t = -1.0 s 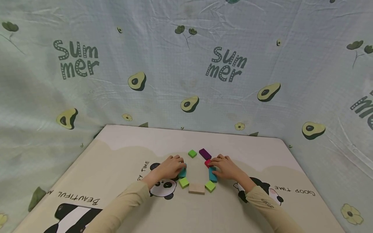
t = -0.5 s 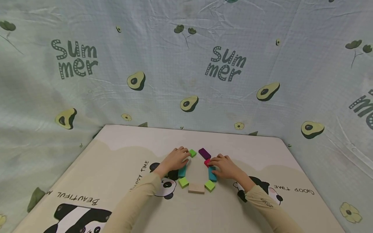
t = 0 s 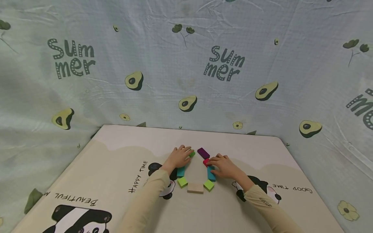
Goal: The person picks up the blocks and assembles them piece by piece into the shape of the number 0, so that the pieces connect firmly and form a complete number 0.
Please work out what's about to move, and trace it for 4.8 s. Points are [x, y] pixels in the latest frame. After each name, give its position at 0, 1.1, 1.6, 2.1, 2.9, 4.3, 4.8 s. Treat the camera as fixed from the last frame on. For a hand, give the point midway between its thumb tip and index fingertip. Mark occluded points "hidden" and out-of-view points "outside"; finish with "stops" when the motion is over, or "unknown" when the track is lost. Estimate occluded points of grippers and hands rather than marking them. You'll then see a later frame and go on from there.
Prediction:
small green block: [192, 153] [189, 157] [187, 159] stops
left hand: [190, 155] [188, 160] [186, 163] [184, 164] stops

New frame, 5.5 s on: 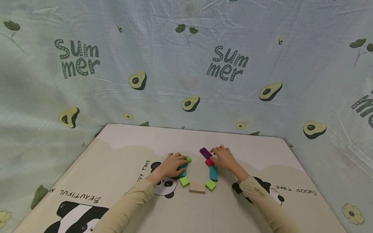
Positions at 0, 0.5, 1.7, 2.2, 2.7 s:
purple rectangular block: [206, 153] [205, 153] [197, 156] stops
right hand: [208, 156] [203, 153] [196, 157] stops

